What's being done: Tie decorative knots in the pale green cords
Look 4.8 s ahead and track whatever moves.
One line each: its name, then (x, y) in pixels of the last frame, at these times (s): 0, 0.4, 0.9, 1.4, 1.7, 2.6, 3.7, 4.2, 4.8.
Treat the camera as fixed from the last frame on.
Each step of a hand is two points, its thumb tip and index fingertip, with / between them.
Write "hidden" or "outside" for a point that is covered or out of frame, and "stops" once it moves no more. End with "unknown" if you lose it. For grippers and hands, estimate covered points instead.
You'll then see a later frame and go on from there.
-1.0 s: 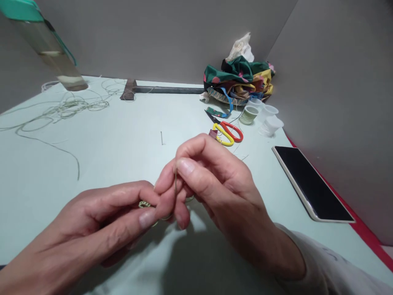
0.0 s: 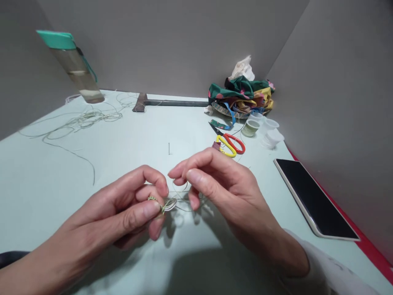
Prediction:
pale green knotted cord piece: (163, 206) (154, 221) (149, 224) (158, 213) (160, 209) (161, 205) (169, 215) (172, 213) (160, 205)
right hand: (181, 169)/(182, 181) (181, 178)/(179, 191) (151, 231)/(163, 246) (163, 212)/(168, 230) (166, 208)/(162, 228) (173, 200)/(179, 212) (171, 194)/(181, 209) (175, 192)/(187, 209) (166, 210)/(171, 189)

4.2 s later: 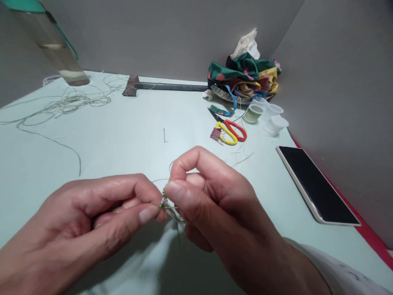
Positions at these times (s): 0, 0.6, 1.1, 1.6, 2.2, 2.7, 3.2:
pale green knotted cord piece: (166, 205) (152, 196) (149, 194) (147, 200) (151, 203) (154, 190) (156, 193)
left hand: (156, 210)/(147, 226) (142, 201)/(142, 203) (136, 189)/(136, 196) (129, 194)/(129, 186) (138, 191)/(135, 192) (154, 187)/(166, 198) (135, 198)/(137, 194)
right hand: (169, 181)/(183, 201) (159, 201)/(164, 178) (163, 201)/(159, 193) unknown

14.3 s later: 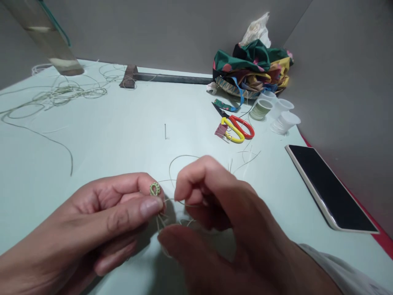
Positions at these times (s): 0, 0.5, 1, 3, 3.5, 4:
pale green knotted cord piece: (160, 206) (154, 213) (153, 206) (161, 196) (162, 197) (160, 209)
right hand: (171, 219)/(182, 216) (171, 217)/(174, 239) (178, 195)/(192, 227) (166, 207)/(169, 229) (171, 209)/(173, 222) (188, 222)/(194, 257)

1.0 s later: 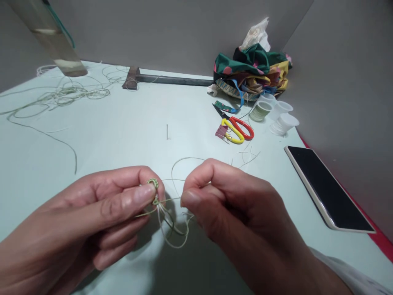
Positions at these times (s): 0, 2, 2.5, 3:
pale green knotted cord piece: (157, 202) (164, 193) (165, 194) (163, 205)
left hand: (149, 183)/(149, 216) (150, 174)/(161, 179) unknown
right hand: (181, 192)/(195, 221) (169, 204)/(171, 225) (174, 206)/(176, 218) (190, 218)/(196, 251)

